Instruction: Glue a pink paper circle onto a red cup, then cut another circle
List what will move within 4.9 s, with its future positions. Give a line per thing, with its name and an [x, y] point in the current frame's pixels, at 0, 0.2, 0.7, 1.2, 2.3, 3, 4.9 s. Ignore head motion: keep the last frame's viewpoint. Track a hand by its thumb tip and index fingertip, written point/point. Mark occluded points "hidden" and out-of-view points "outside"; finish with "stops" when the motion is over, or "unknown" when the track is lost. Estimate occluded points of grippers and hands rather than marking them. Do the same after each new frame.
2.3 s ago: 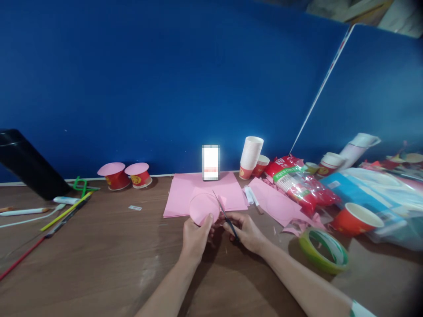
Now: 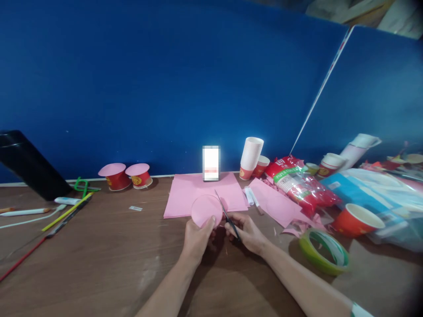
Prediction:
red cup with pink paper top: [206, 210] [207, 210] [207, 209] [206, 209] [206, 210] [203, 208] [185, 200]
black-handled scissors: [227, 218] [227, 219] [227, 217] [227, 217] [226, 217] [224, 217] [230, 232]
left hand: [215, 217]/[215, 222] [215, 217]/[215, 221] [215, 217]/[215, 222] [214, 216]/[214, 224] [214, 215]/[214, 217] [212, 215]/[212, 217] [191, 206]/[193, 210]

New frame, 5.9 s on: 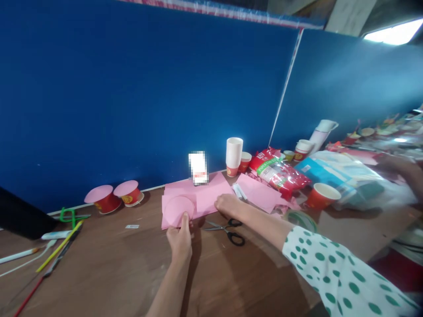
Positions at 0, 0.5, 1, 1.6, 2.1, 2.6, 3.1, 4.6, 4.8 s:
black-handled scissors: [225, 229] [225, 229] [225, 229] [225, 229] [225, 229] [225, 229] [225, 228] [218, 207] [217, 208]
right hand: [222, 207]/[219, 207] [223, 200]/[220, 199] [222, 202]/[220, 202] [226, 202]/[221, 200] [229, 200]/[228, 198] unknown

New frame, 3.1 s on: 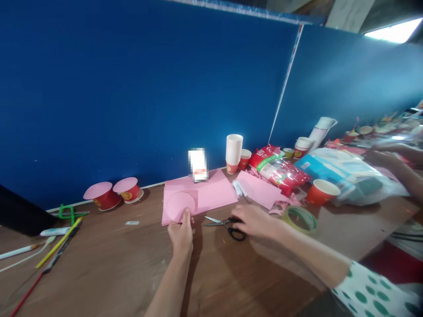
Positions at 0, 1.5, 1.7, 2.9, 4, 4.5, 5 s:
black-handled scissors: [225, 224] [217, 203] [216, 204] [213, 210] [213, 217] stops
right hand: [235, 221]/[235, 217] [220, 211]/[216, 200] [218, 214]/[214, 203] [216, 220]/[212, 211] [215, 226]/[209, 217] [213, 231]/[208, 220] [215, 228]/[211, 223]

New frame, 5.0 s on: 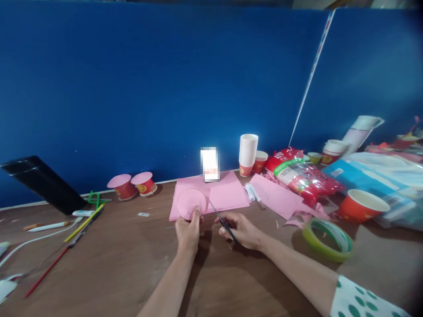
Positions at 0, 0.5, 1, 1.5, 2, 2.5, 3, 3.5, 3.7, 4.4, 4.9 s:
red cup with pink paper top: [192, 203] [192, 203] [193, 203] [193, 204] [192, 203] [192, 203] [192, 203] [196, 204] [200, 205] [205, 206] [206, 206]
left hand: [199, 209]/[201, 214] [199, 210]/[200, 213] [199, 209]/[201, 212] [199, 208]/[201, 212] [198, 208]/[201, 210] [199, 209]/[201, 211] [199, 208]/[201, 210] [203, 210]/[203, 211] [207, 211]/[208, 213] [211, 213]/[213, 217] [212, 214]/[213, 219]
right hand: [221, 231]/[216, 225] [221, 230]/[216, 224] [221, 227]/[216, 222] [221, 227]/[217, 224] [220, 229]/[217, 226] [220, 229]/[216, 226] [221, 229]/[216, 226] [220, 227]/[216, 224] [221, 224]/[217, 219] [224, 222]/[220, 218] [224, 221]/[222, 219]

